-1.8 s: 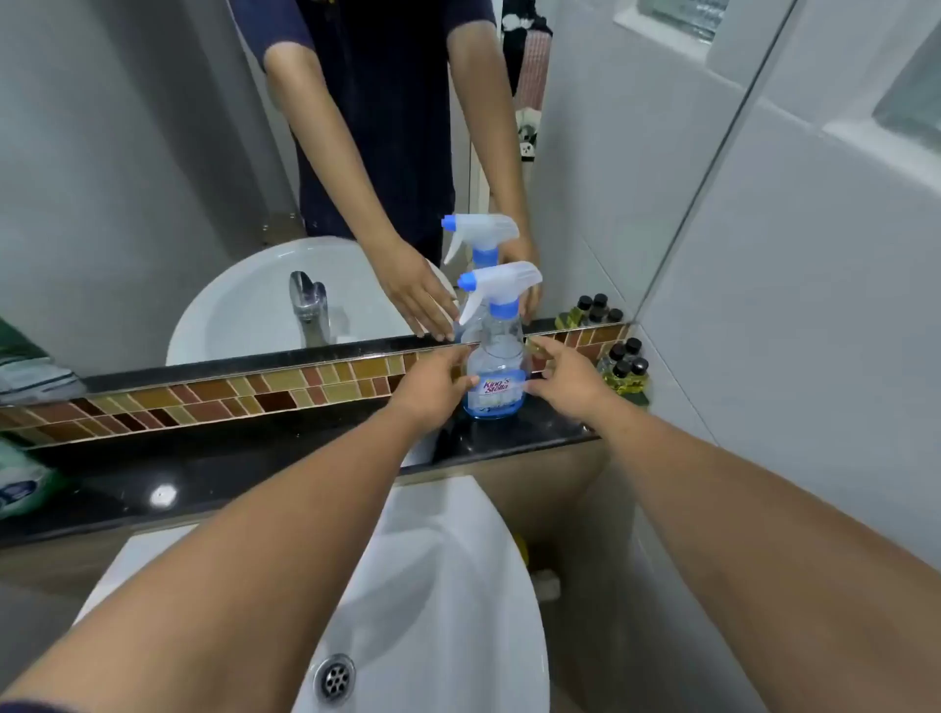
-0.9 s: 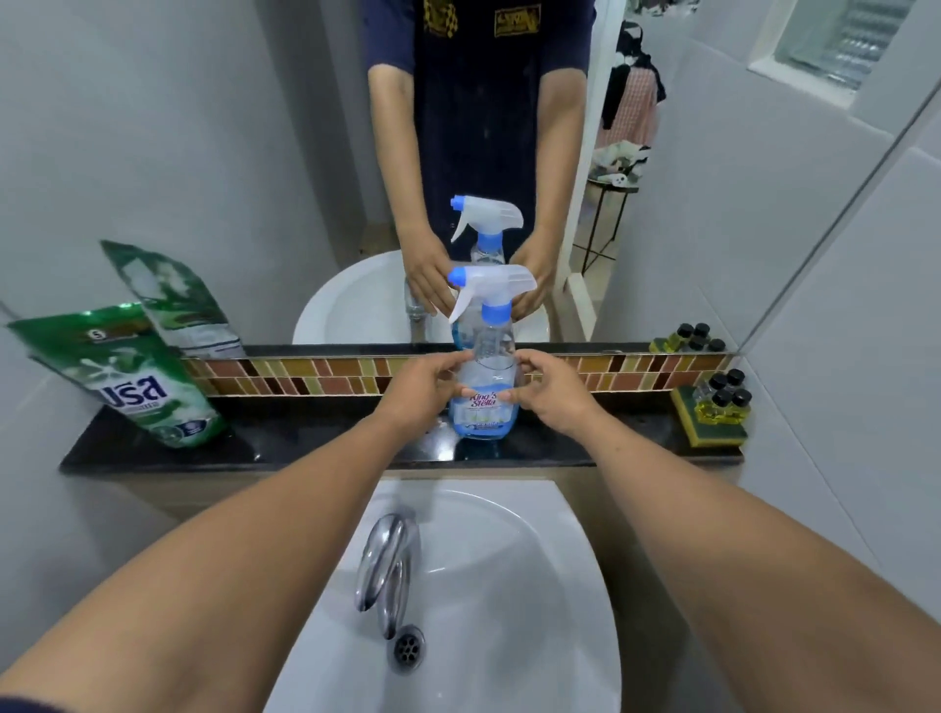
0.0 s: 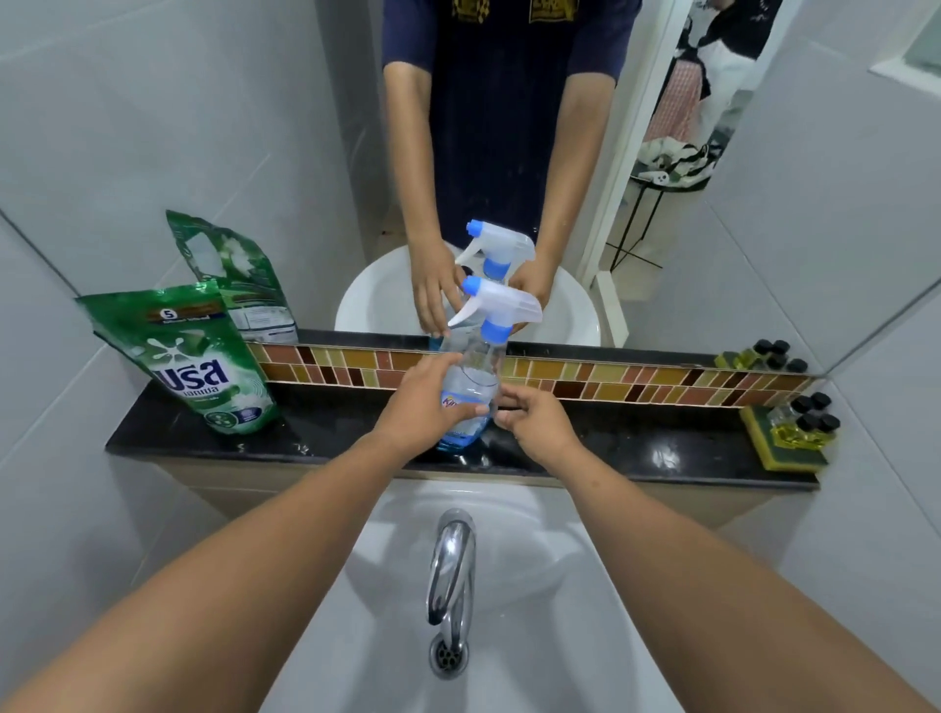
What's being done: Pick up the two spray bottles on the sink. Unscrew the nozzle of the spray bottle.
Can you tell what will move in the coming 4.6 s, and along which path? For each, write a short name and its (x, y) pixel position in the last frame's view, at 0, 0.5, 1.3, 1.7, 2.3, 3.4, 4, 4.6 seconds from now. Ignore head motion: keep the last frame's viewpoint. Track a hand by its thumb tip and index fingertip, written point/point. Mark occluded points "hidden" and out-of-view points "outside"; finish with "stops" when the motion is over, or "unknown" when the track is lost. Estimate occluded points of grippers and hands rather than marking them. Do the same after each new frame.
clear spray bottle with blue liquid: (470, 394) (484, 405) (450, 410) (440, 399) (440, 396) (446, 400) (450, 403) (441, 400)
white and blue spray nozzle: (498, 306) (483, 326) (466, 318) (483, 320) (482, 314) (487, 314) (497, 320) (481, 317)
left hand: (486, 405)/(462, 356) (496, 420)/(480, 369) (474, 390)/(450, 369) (482, 404)/(456, 359) (475, 396)/(450, 356) (479, 401)/(451, 362) (484, 404)/(457, 366) (474, 402)/(446, 364)
right hand: (500, 419)/(485, 390) (538, 417)/(517, 377) (507, 346)/(485, 323) (460, 342)/(494, 345) (485, 361)/(482, 339) (469, 350)/(483, 343) (482, 360)/(496, 345) (469, 358)/(474, 339)

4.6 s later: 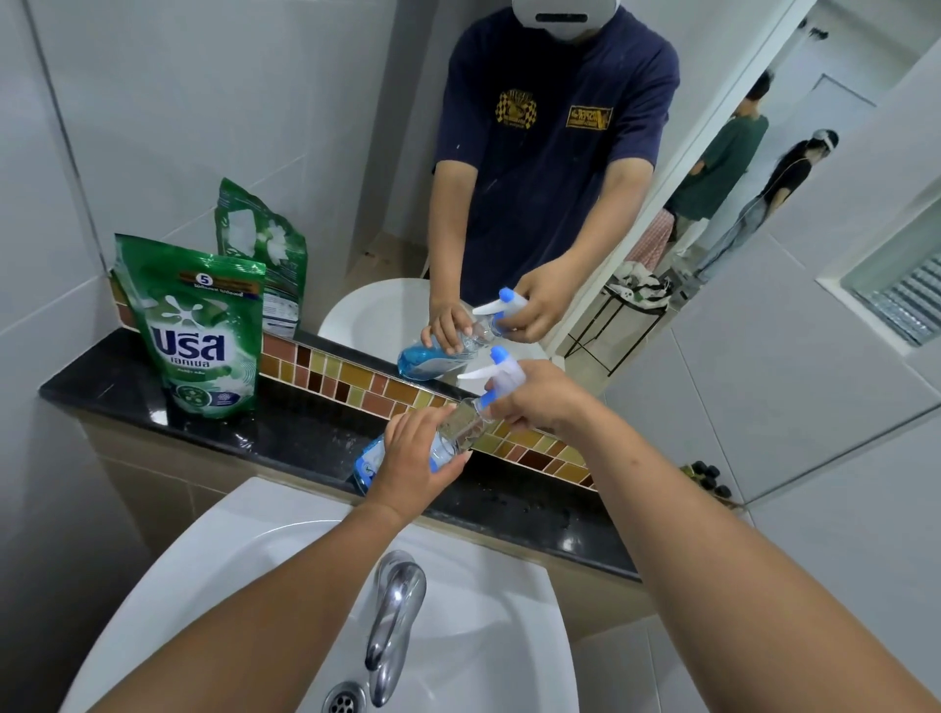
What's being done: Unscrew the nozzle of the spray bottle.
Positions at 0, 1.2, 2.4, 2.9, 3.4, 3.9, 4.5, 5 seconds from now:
clear spray bottle with blue liquid: (437, 441) (439, 442) (477, 407) (501, 331) (482, 354) (486, 348) (486, 354) (471, 354)
white and blue spray nozzle: (503, 376) (538, 361) (684, 378) (775, 320) (804, 344) (817, 343) (830, 358) (813, 354)
left hand: (469, 451)/(450, 408) (470, 454)/(453, 408) (493, 436)/(503, 380) (520, 367)/(547, 297) (500, 383)/(534, 313) (496, 373)/(526, 305) (497, 378)/(532, 311) (483, 376)/(517, 311)
right hand: (483, 410)/(489, 394) (510, 399)/(522, 386) (646, 383)/(651, 381) (728, 327)/(735, 321) (749, 345)/(761, 343) (763, 347)/(766, 345) (779, 359)/(773, 356) (768, 354)/(764, 349)

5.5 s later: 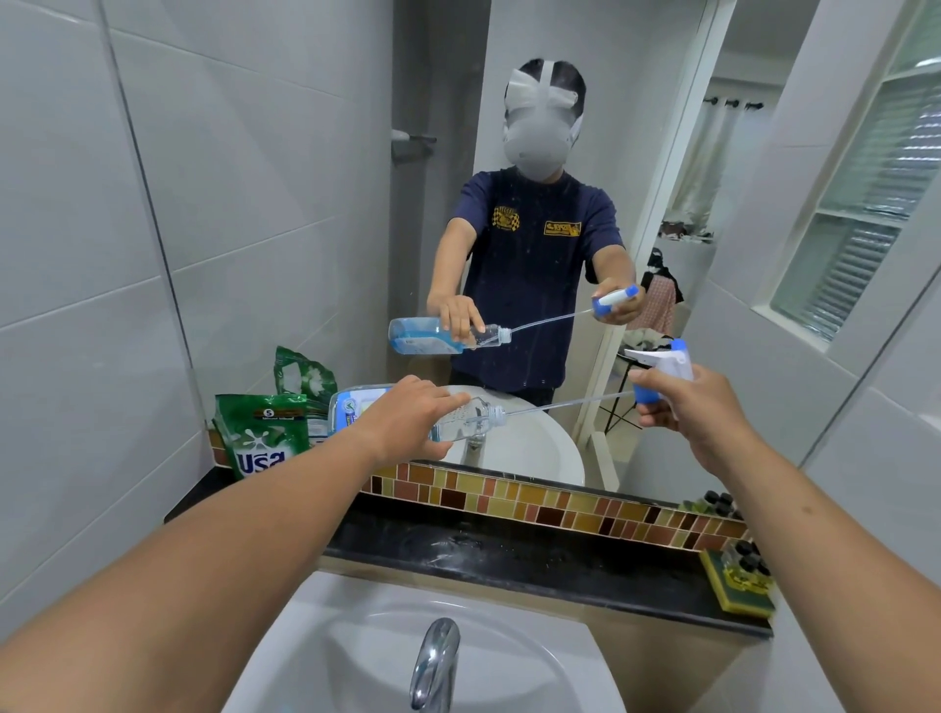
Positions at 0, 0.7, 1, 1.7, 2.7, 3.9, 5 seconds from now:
clear spray bottle with blue liquid: (444, 420) (450, 421) (451, 427) (450, 433) (462, 468) (486, 489) (483, 493)
white and blue spray nozzle: (668, 366) (671, 382) (665, 386) (669, 419) (665, 505) (655, 575) (641, 571)
left hand: (457, 435)/(471, 385) (458, 437)/(469, 384) (460, 442)/(470, 391) (460, 448)/(469, 399) (470, 492)/(476, 444) (498, 497)/(482, 457) (493, 489)/(463, 462)
right hand: (630, 372)/(643, 370) (636, 379)/(647, 381) (624, 392)/(638, 389) (632, 411)/(642, 411) (641, 478)/(637, 483) (649, 544)/(647, 554) (645, 542)/(657, 571)

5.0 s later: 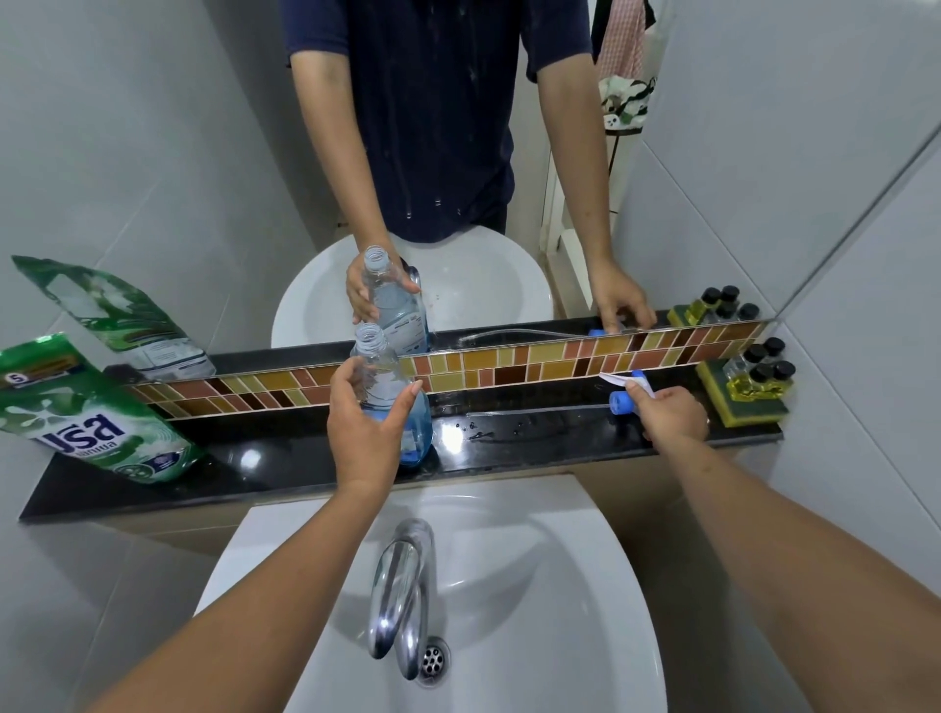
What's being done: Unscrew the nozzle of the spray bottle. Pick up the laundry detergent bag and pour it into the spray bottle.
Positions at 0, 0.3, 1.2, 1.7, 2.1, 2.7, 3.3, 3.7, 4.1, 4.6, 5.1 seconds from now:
clear spray bottle with blue liquid: (394, 400) (394, 398) (386, 417) (356, 427) (356, 427) (356, 427) (356, 427) (356, 427) (372, 422) (382, 383) (369, 389)
white and blue spray nozzle: (628, 394) (629, 393) (592, 427) stops
green laundry detergent pouch: (85, 422) (85, 422) (85, 422) (85, 422) (85, 422) (95, 416) (161, 411) (360, 403) (476, 389) (500, 352) (503, 319)
left hand: (414, 384)/(363, 357) (417, 383)/(365, 360) (394, 405)/(361, 369) (249, 441)/(245, 424) (93, 468)/(105, 470) (8, 436)/(16, 429) (77, 420)/(86, 418) (271, 407)/(281, 403) (365, 405)/(337, 375) (411, 380)/(371, 367) (386, 388)/(358, 376)
right hand: (631, 377)/(647, 404) (636, 377)/(645, 416) (511, 391)/(527, 385) (371, 448)/(383, 464) (245, 443)/(247, 460) (111, 404)/(117, 402) (178, 384)/(191, 402) (384, 380)/(385, 385) (505, 326)/(511, 355) (510, 284)/(529, 306) (494, 246)/(517, 261)

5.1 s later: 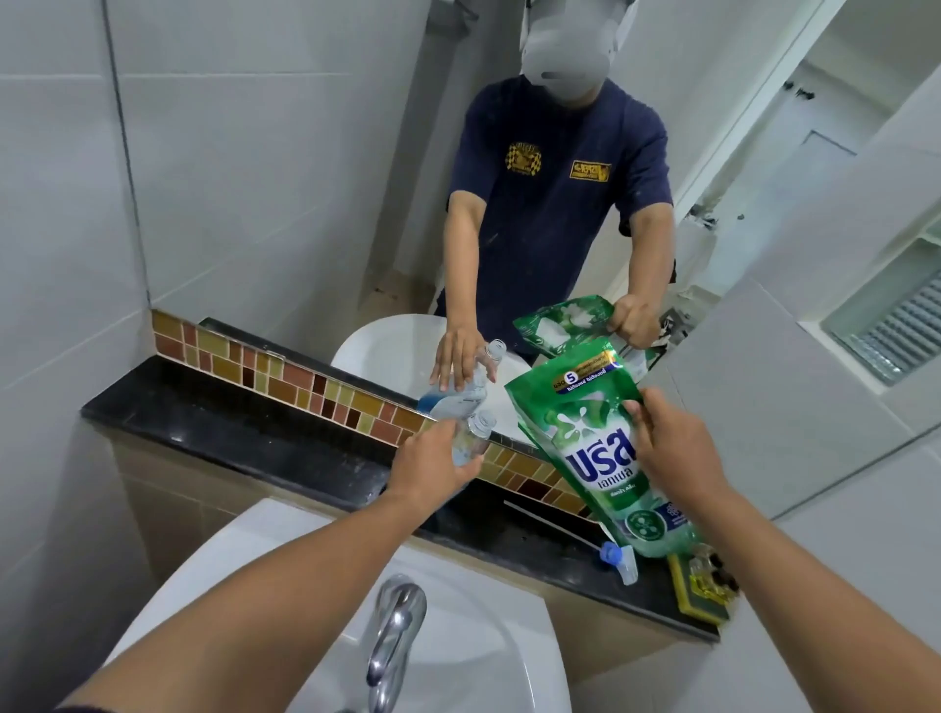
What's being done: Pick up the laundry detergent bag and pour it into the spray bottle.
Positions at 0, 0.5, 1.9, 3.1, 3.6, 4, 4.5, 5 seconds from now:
green laundry detergent pouch: (601, 448) (592, 444) (591, 431) (597, 422) stops
right hand: (626, 403)/(634, 419) (606, 393)/(622, 407) (590, 371)/(609, 385) (593, 363)/(612, 379) (591, 360)/(612, 374) stops

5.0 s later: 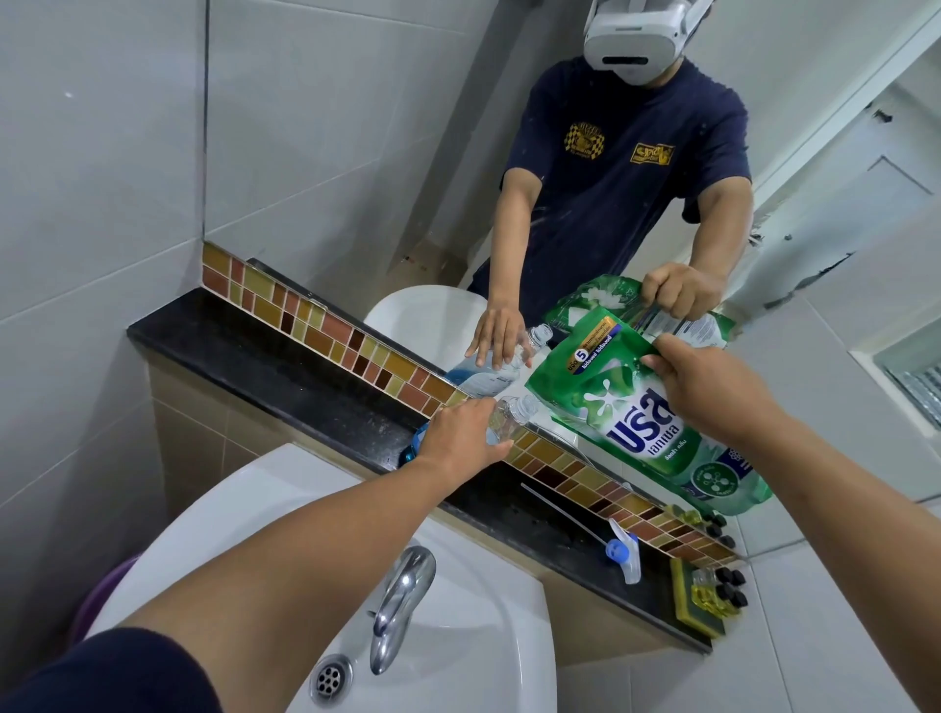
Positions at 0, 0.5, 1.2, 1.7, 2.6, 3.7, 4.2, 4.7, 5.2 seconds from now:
green laundry detergent pouch: (643, 416) (647, 413) (650, 410) (653, 409) (660, 407) (632, 425) (620, 431) (616, 445) (616, 445)
right hand: (646, 353)/(665, 370) (650, 348)/(669, 366) (653, 346)/(675, 363) (655, 344)/(674, 362) (664, 342)/(684, 361) (650, 369)/(666, 382) (641, 380)/(654, 400) (642, 396)/(653, 412) (641, 397)/(651, 414)

